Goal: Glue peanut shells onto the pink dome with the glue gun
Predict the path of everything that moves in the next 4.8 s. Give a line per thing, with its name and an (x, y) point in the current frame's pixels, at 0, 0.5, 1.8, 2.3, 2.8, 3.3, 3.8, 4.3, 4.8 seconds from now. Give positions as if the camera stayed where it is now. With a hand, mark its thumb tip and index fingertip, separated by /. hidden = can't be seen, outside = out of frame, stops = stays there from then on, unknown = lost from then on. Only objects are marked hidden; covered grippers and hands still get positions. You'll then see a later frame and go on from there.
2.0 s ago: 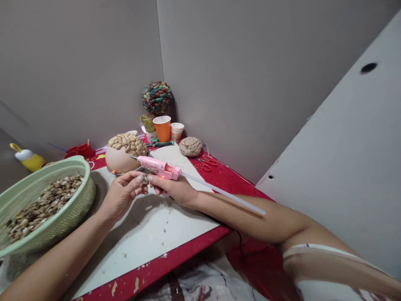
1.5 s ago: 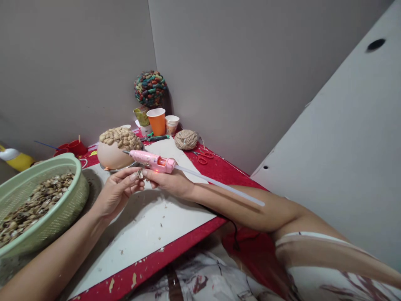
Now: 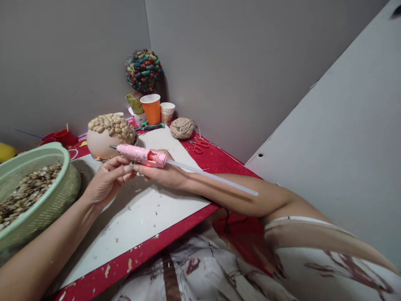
pink hot glue gun: (142, 156) (141, 156) (140, 160) (142, 161) (146, 150) (143, 151) (148, 147) (145, 158) (145, 161)
small peanut shell: (132, 167) (133, 167) hidden hidden (130, 162) (133, 167) (117, 157) (103, 150) (108, 153)
left hand: (133, 168)/(128, 164) (133, 169)/(131, 160) (134, 175)/(133, 166) (132, 166)/(126, 159) (128, 166)/(124, 159) (132, 169)/(126, 162) (116, 159)/(110, 155) (106, 154)/(94, 148) (111, 157)/(97, 150)
right hand: (130, 167)/(136, 170) (132, 171)/(139, 172) (130, 176)/(127, 174) (137, 174)/(143, 172) (132, 163)/(140, 163) (132, 166)/(142, 167) (132, 160)/(142, 164) (131, 170)/(152, 169) (131, 172)/(151, 171)

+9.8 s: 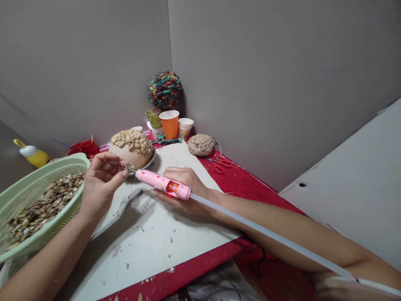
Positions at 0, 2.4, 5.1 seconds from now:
pink hot glue gun: (162, 183) (136, 115) (134, 119)
left hand: (130, 171)/(117, 161) (125, 151)/(123, 150) (134, 184)/(133, 176)
right hand: (151, 192)/(167, 196) (126, 124)/(131, 129) (126, 128)/(131, 133)

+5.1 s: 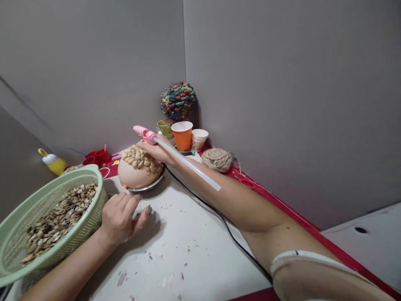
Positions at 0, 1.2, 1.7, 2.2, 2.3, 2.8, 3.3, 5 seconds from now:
pink hot glue gun: (146, 135) (146, 135) (145, 136) (153, 129) (153, 128) (188, 155) (188, 153) (180, 156)
pink dome partly covered with shells: (139, 166) (141, 166) (142, 166) (137, 169) (137, 169) (136, 169) (136, 169) (142, 182)
left hand: (143, 203)/(143, 195) (137, 165)/(118, 146) (135, 168)/(120, 147) (130, 189)/(110, 162) (133, 194)/(114, 167) (144, 221)/(137, 201) (112, 172)/(106, 162) (115, 177)/(116, 165)
right hand: (138, 143)/(142, 148) (137, 143)/(146, 148) (138, 143)/(146, 148) (138, 139)/(139, 138) (139, 138)/(141, 138) (173, 155)/(179, 167) (174, 141)/(176, 153) (165, 154)/(167, 160)

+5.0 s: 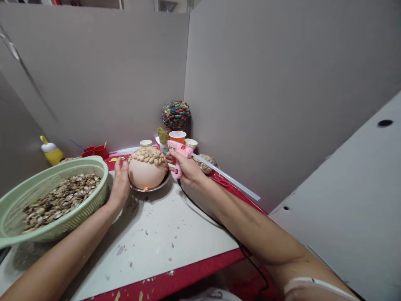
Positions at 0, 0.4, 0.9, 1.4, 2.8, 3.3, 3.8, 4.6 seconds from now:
pink hot glue gun: (179, 152) (181, 151) (187, 148) (184, 151) (184, 153) (190, 152) (198, 145) (210, 148)
right hand: (168, 150)/(168, 154) (170, 147)/(170, 153) (176, 144)/(177, 150) (171, 145)/(172, 152) (173, 150)/(175, 154) (179, 147)/(182, 153) (190, 140)/(189, 146) (202, 140)/(202, 147)

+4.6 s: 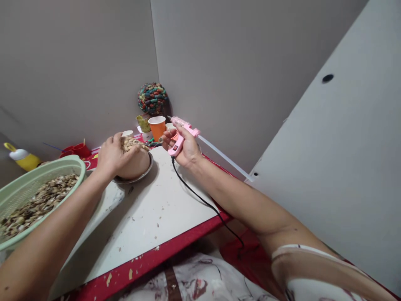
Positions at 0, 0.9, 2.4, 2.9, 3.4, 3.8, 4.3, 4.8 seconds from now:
pink hot glue gun: (183, 131) (177, 137) (179, 138) (179, 139) (176, 139) (173, 141) (172, 141) (176, 139)
small peanut shell: hidden hidden hidden hidden hidden (147, 157) (140, 165) (130, 166)
left hand: (139, 145)/(124, 133) (118, 153)/(119, 144) (109, 145)/(107, 145) (109, 157)/(106, 145) unknown
right hand: (174, 124)/(174, 131) (169, 129)/(171, 136) (171, 131)/(171, 139) (171, 132)/(171, 139) (167, 133)/(167, 140) (163, 138)/(162, 145) (160, 140)/(158, 151) (161, 138)/(159, 147)

